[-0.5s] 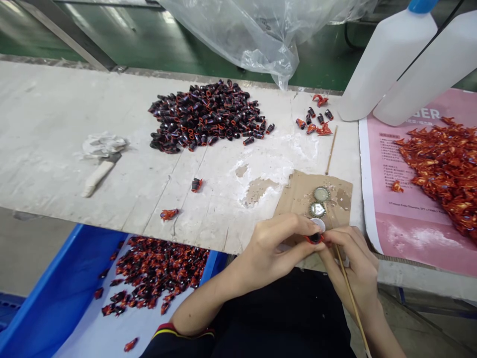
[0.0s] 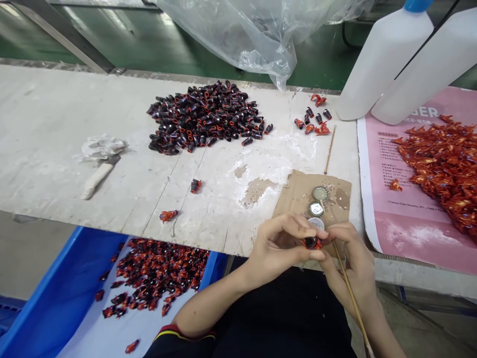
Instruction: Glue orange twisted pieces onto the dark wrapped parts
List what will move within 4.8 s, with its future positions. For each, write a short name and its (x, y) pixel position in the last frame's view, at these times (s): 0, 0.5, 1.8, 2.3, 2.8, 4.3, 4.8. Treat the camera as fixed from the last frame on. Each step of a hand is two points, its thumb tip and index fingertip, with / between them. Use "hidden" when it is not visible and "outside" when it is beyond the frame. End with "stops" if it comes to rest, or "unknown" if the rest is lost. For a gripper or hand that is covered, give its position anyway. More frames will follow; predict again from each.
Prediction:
long thin wooden glue stick: (352, 297) (360, 307) hidden hidden hidden (372, 238) (368, 238)
dark part with orange twisted piece attached: (313, 243) (319, 254) (221, 207) (198, 196) stops
small dark wrapped part: hidden hidden hidden hidden (145, 149) (301, 238) (301, 236)
left hand: (327, 261)/(315, 250) (332, 285)/(313, 260) (204, 209)/(216, 200) (148, 166)/(154, 158) (157, 156)/(151, 153) (309, 249)/(311, 233) (310, 249)/(310, 232)
right hand: (315, 247)/(320, 247) (316, 260)/(309, 254) unknown

